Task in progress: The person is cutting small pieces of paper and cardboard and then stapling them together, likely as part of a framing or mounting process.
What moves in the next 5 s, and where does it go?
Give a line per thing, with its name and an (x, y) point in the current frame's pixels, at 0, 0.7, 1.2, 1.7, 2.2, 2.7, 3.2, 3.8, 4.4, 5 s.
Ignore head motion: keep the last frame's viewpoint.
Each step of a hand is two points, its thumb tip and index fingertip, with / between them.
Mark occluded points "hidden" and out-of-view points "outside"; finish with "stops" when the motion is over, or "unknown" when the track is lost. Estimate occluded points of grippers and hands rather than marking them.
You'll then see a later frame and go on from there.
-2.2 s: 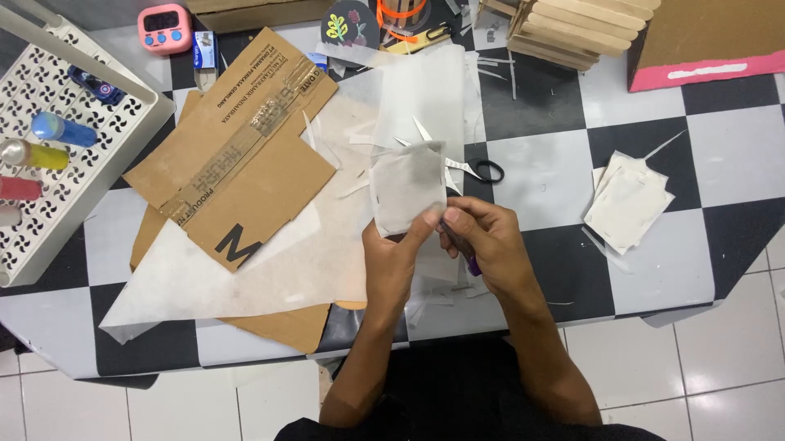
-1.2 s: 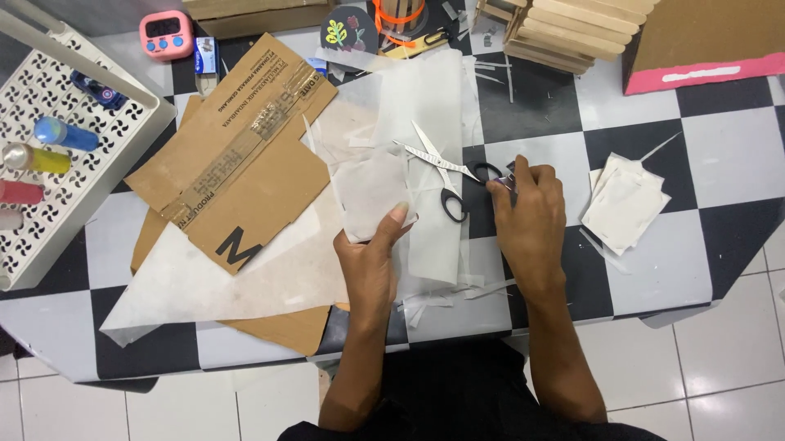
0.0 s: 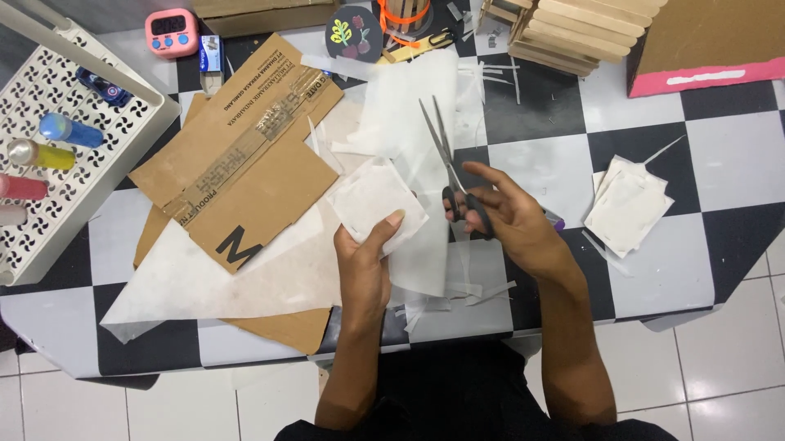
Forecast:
small white paper-covered square: (378, 205) (375, 209) (379, 211) (381, 210) (383, 212) (381, 209) (377, 208) (411, 202) (520, 170) (638, 200)
black-handled scissors: (451, 174) (434, 228) (439, 229) (437, 226) (438, 224) (441, 212) (444, 192) (467, 217) stops
left hand: (400, 210)/(386, 195) (407, 206)/(391, 189) (415, 211)/(397, 190) (414, 210)/(400, 197) (419, 211)/(404, 200) (413, 206)/(400, 193) (380, 207)/(384, 201) (412, 203)/(410, 188) (513, 197)/(497, 164) (631, 200)/(626, 183)
right hand: (466, 216)/(466, 164) (434, 276)/(427, 221) (436, 272)/(430, 219) (433, 268)/(431, 224) (429, 267)/(427, 224) (428, 258)/(432, 217) (457, 214)/(461, 189) (459, 209)/(447, 194) (548, 207)/(559, 184) (669, 238)/(681, 225)

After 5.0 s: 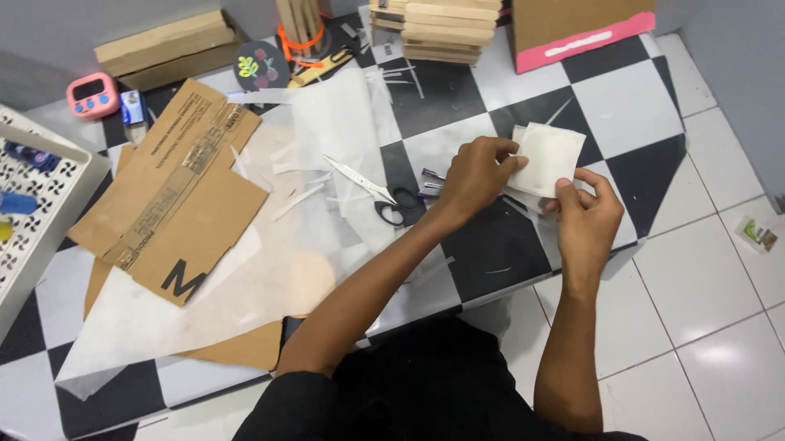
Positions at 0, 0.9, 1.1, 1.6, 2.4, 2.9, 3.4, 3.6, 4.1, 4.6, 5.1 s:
black-handled scissors: (380, 195) (380, 195) (380, 195) (380, 195) (367, 186) (371, 196) (401, 160) (429, 151) (438, 173) (444, 179) (369, 259)
purple and silver stapler: (434, 183) (434, 183) (434, 183) (420, 190) (378, 198) stops
large printed cardboard sheet: (172, 190) (172, 190) (172, 190) (168, 198) (154, 222) (194, 195) (255, 184) (263, 190) (286, 155) (252, 167) (263, 156)
left hand: (520, 158)/(515, 145) (429, 113)/(429, 121) (338, 110)/(341, 111) (152, 292)/(121, 296) (104, 311)/(98, 289) (83, 299)/(88, 282) (123, 251)/(130, 234) (121, 245)/(125, 231) (266, 250)/(258, 250) (244, 209)/(213, 200) (255, 197)/(209, 180)
right hand: (559, 183)/(568, 169) (474, 168)/(487, 146) (391, 179)/(398, 157) (440, 205)/(440, 178) (379, 208)/(379, 189) (379, 213)/(359, 207) (405, 194)/(386, 153) (395, 170)/(406, 142) (410, 174)/(423, 161) (434, 220)/(421, 179) (359, 302)/(360, 264)

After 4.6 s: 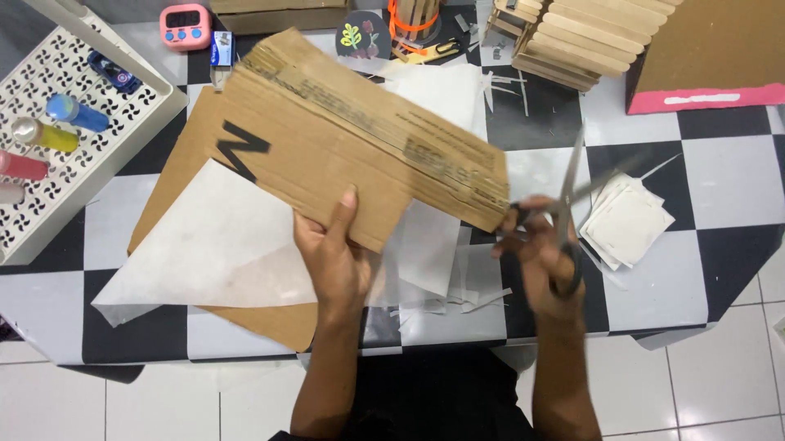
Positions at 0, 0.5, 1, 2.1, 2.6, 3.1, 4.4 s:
black-handled scissors: (562, 214) (451, 272) (440, 250) (429, 251) (431, 243) (427, 238) (425, 249)
large printed cardboard sheet: (356, 145) (375, 137) (376, 126) (402, 136) (419, 138) (417, 140) (344, 121)
left hand: (346, 189)/(312, 169) (370, 183)/(323, 149) (368, 174)/(318, 136) (376, 187)/(333, 138) (384, 188)/(342, 137) (388, 189)/(352, 144) (298, 168)/(283, 151)
right hand: (543, 257)/(529, 206) (445, 320)/(443, 276) (438, 295)/(431, 247) (436, 283)/(430, 261) (428, 275)/(428, 276) (427, 277)/(431, 289) (439, 291)/(425, 253)

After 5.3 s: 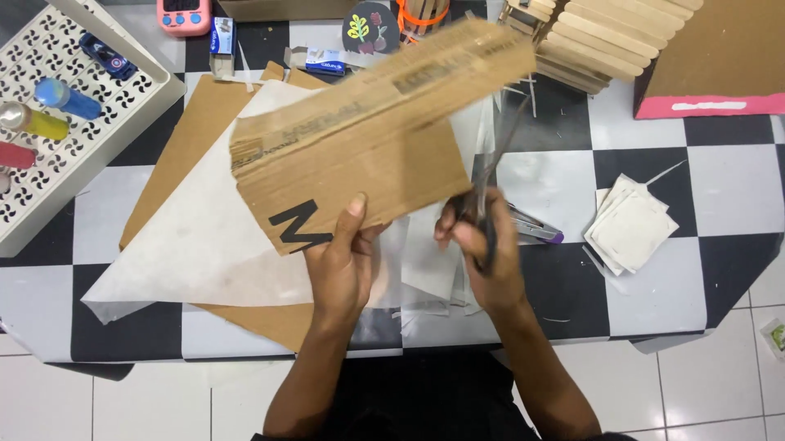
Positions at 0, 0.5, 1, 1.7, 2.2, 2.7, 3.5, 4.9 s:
black-handled scissors: (486, 190) (424, 247) (422, 241) (420, 236) (418, 236) (412, 259) (472, 248) (446, 240)
large printed cardboard sheet: (368, 141) (381, 130) (385, 126) (386, 133) (390, 131) (380, 135) (347, 150) (422, 142)
left hand: (359, 200)/(341, 171) (378, 210)/(357, 186) (384, 197)/(349, 162) (392, 208)/(360, 175) (391, 210)/(354, 173) (365, 214)/(324, 187) (284, 179)/(280, 167) (351, 178)/(323, 169)
right hand: (457, 227)/(461, 196) (409, 286)/(408, 244) (408, 285)/(408, 244) (409, 286)/(409, 245) (407, 287)/(406, 243) (414, 315)/(402, 263) (472, 285)/(458, 254) (440, 289)/(431, 265)

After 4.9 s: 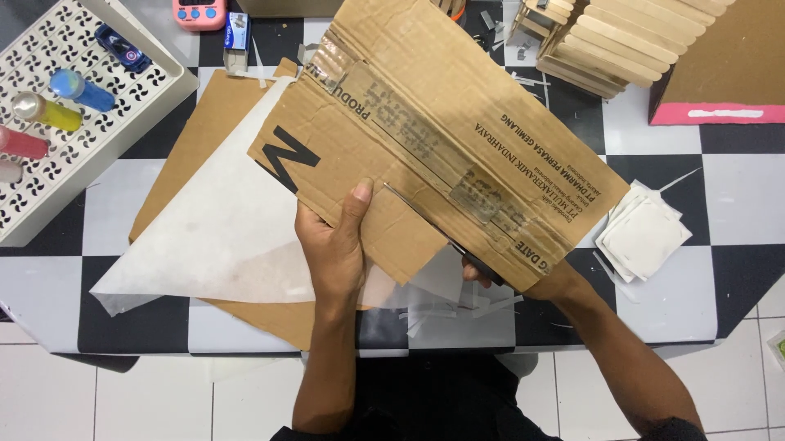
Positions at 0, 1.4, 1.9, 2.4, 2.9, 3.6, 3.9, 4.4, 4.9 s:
black-handled scissors: (456, 244) (374, 236) (342, 234) (361, 257) stops
large printed cardboard sheet: (435, 145) (226, 195) (245, 217) stops
small brown cardboard square: (401, 235) (186, 298) (249, 346) (424, 205) (413, 193) (393, 189) (424, 207) (414, 202) (411, 218)
large translucent white paper sheet: (258, 227) (258, 227) (258, 227) (258, 227) (258, 227) (470, 207) (445, 173) (433, 155) (434, 164)
left hand: (364, 179)/(335, 169) (143, 233)/(156, 297) (218, 249)/(190, 321) (368, 174)/(373, 161) (377, 167)/(375, 158) (359, 192)/(345, 198) (408, 201)/(391, 198) (378, 210)/(394, 196) (380, 214)/(377, 197)
right hand: (449, 293)/(439, 268) (383, 261)/(387, 239) (359, 249)/(358, 235) (423, 219)/(434, 189) (414, 292)/(447, 203) (504, 232)/(503, 222) (456, 218)/(460, 205) (415, 240)/(402, 208) (438, 240)/(438, 204)

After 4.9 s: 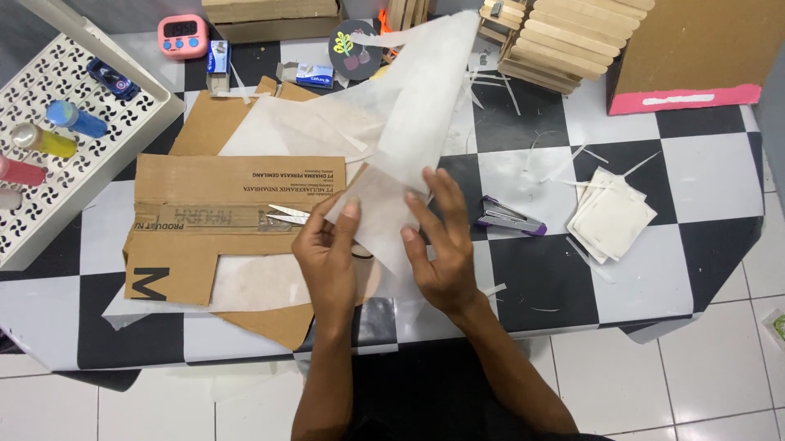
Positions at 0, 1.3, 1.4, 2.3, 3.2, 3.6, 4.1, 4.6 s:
black-handled scissors: (300, 217) (325, 210) (310, 209) (275, 205) stops
large printed cardboard sheet: (231, 219) (242, 224) (234, 223) (212, 231) (194, 243) stops
small brown cardboard square: (383, 211) (491, 168) (502, 164) (640, 94) (635, 80) (530, 99) (601, 67) (658, 87)
large translucent white paper sheet: (390, 153) (403, 163) (401, 156) (411, 140) (425, 145) (385, 165) (376, 181) (412, 158)
left hand: (353, 208)/(350, 194) (349, 227)/(332, 201) (332, 224)/(316, 199) (315, 240)/(306, 198) (326, 115)/(318, 4) (328, 60)/(320, 43) (305, 93)/(335, 115) (309, 90)/(282, 147)
right hand: (407, 227)/(404, 194) (490, 195)/(524, 173) (500, 192)/(543, 170) (616, 128)/(688, 94) (638, 103)/(711, 67) (546, 107)/(562, 110) (607, 85)/(640, 63) (655, 111)/(674, 107)

